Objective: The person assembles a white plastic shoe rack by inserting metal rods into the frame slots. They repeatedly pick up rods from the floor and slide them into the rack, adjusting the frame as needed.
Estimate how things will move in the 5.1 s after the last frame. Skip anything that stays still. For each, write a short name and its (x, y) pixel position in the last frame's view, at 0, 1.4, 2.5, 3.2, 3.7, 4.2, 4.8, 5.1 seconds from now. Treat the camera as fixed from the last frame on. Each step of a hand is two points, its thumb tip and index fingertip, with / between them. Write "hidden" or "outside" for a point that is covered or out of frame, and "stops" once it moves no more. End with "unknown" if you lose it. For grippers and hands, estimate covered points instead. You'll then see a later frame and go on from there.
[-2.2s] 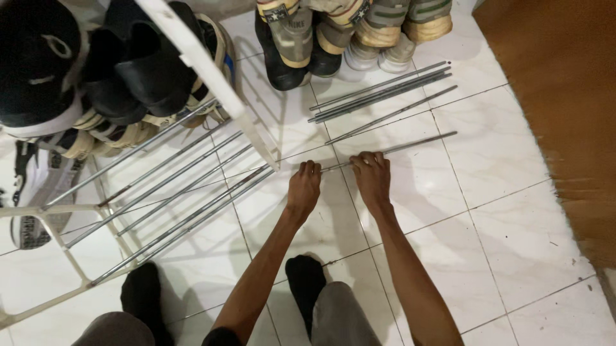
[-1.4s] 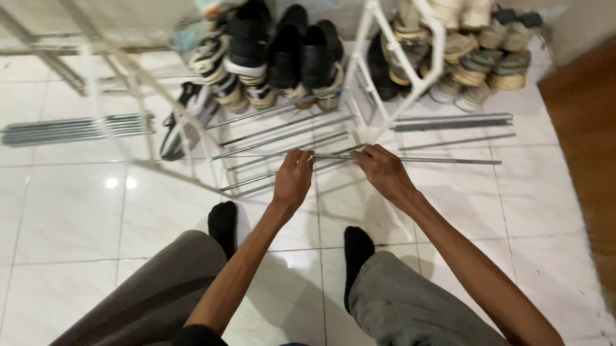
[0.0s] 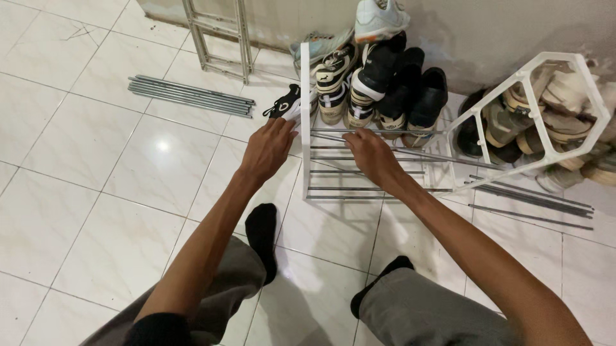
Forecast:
white plastic shoe rack with metal bars: (390, 161) (390, 161) (385, 145) (384, 143) stops
thin metal rod: (399, 150) (415, 140) (397, 118) (398, 111) (394, 106) (394, 120) (397, 107) (397, 109)
left hand: (295, 135)/(292, 126) (331, 150)/(320, 125) (309, 120)/(296, 90) (312, 121)/(298, 93) (315, 123)/(300, 91) (317, 121)/(298, 90) stops
right hand: (349, 145)/(346, 138) (365, 130)/(363, 125) (346, 105)/(344, 99) (343, 100)/(342, 102) (340, 93)/(339, 92) (342, 105)/(339, 103) (340, 99)/(345, 103) (340, 98)/(345, 107)

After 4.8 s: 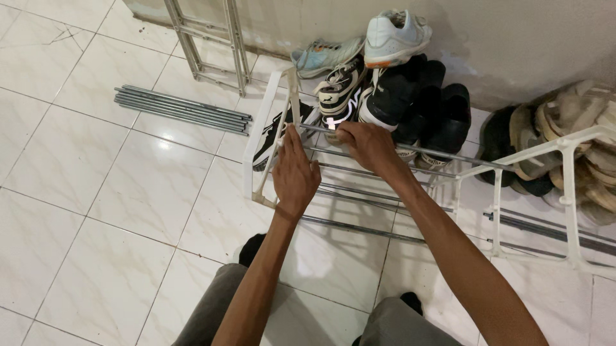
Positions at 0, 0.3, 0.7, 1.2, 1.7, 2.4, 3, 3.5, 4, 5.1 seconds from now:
thin metal rod: (406, 147) (406, 145) (405, 146) (406, 146) (407, 148) (408, 152) (424, 166) (429, 155) (436, 149) (427, 152)
left hand: (316, 162)/(288, 124) (316, 160)/(288, 123) (318, 162)/(291, 125) (318, 163)/(290, 125) (316, 160)/(294, 125) (316, 157)/(300, 128) (418, 174)/(427, 155) (455, 171)/(472, 154) (467, 166)/(486, 156) (473, 163)/(477, 158)
right hand: (338, 134)/(343, 137) (337, 131)/(344, 138) (327, 136)/(332, 132) (328, 128)/(339, 139) (325, 138)/(332, 133) (339, 140)/(344, 133) (443, 184)/(457, 184) (499, 174)/(509, 161) (503, 176)/(509, 165) (500, 176)/(505, 165)

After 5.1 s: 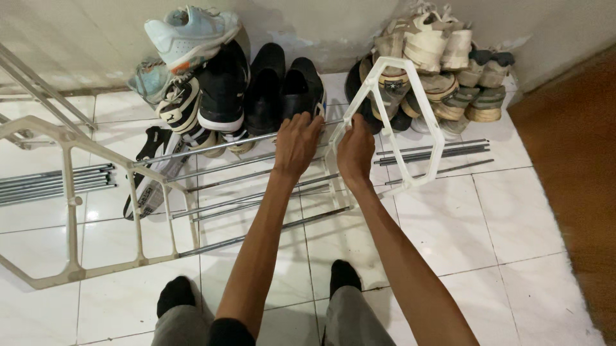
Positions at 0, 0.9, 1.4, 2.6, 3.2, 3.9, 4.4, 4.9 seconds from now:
white plastic shoe rack with metal bars: (248, 176) (249, 175) (249, 177) (252, 183) (253, 191) stops
thin metal rod: (238, 143) (239, 142) (239, 144) (240, 151) (245, 156) stops
left hand: (321, 127)/(322, 122) (322, 124)/(320, 123) (323, 127)/(320, 125) (326, 124)/(321, 126) (333, 177)/(335, 161) (360, 189)/(358, 175) (377, 216)/(375, 212) (369, 221)/(371, 205)
right hand: (352, 129)/(351, 117) (348, 125)/(348, 116) (346, 126)/(347, 118) (344, 128)/(348, 114) (346, 190)/(351, 166) (394, 211)/(399, 204) (392, 207)/(396, 197) (386, 208)/(387, 186)

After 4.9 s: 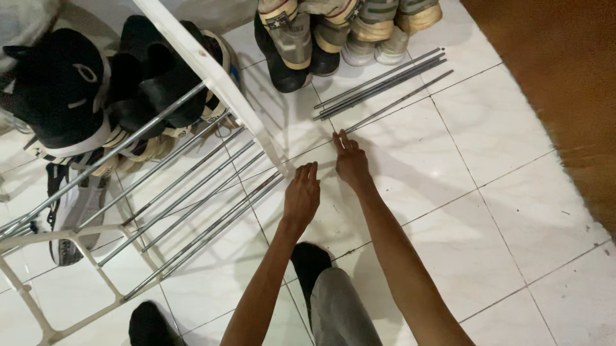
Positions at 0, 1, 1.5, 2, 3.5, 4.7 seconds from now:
white plastic shoe rack with metal bars: (149, 187) (149, 187) (149, 187) (149, 187) (156, 202) (152, 207)
thin metal rod: (395, 104) (370, 157) (302, 220) (204, 218) (135, 225) (141, 216)
left hand: (317, 182)/(315, 164) (302, 189)/(299, 172) (213, 228)/(209, 211) (91, 301)/(49, 289) (49, 300)/outside (49, 300)/outside
right hand: (344, 159)/(338, 135) (328, 174)/(316, 169) (231, 225)/(221, 217) (82, 277)/(80, 268) (22, 276)/(29, 264) (20, 267)/(40, 257)

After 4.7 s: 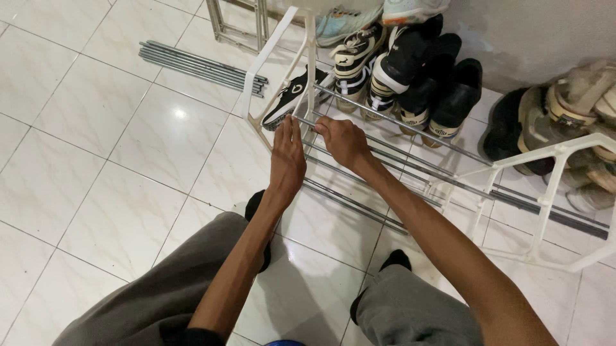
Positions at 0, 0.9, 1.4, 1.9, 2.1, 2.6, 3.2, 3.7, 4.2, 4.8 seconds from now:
thin metal rod: (394, 158) (391, 157) (390, 158) (395, 155) (396, 157) (388, 153) (387, 156) (368, 150) (364, 147) (382, 146)
left hand: (292, 151)/(292, 118) (295, 148)/(291, 115) (297, 148)/(294, 117) (299, 148)/(295, 115) (297, 148)/(295, 115) (305, 145)/(297, 113) (382, 162)/(388, 147) (440, 186)/(446, 172) (413, 171)/(424, 166) (436, 166)/(453, 160)
right hand: (315, 125)/(317, 127) (310, 126)/(314, 126) (308, 126)/(312, 128) (310, 126)/(313, 124) (310, 126)/(314, 127) (315, 124)/(320, 117) (439, 190)/(444, 176) (466, 185)/(487, 165) (471, 184)/(489, 154) (467, 183)/(491, 163)

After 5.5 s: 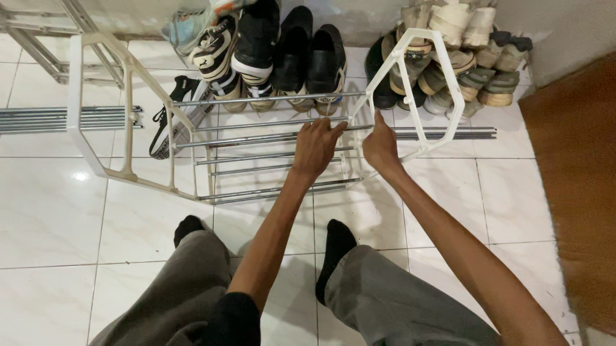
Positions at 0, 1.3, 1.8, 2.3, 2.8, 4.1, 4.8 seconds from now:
right hand: (373, 136)/(378, 109) (351, 156)/(368, 129) (351, 154)/(369, 135) (351, 150)/(364, 135) (349, 147)/(362, 127) (344, 142)/(373, 109) (357, 163)/(359, 143)

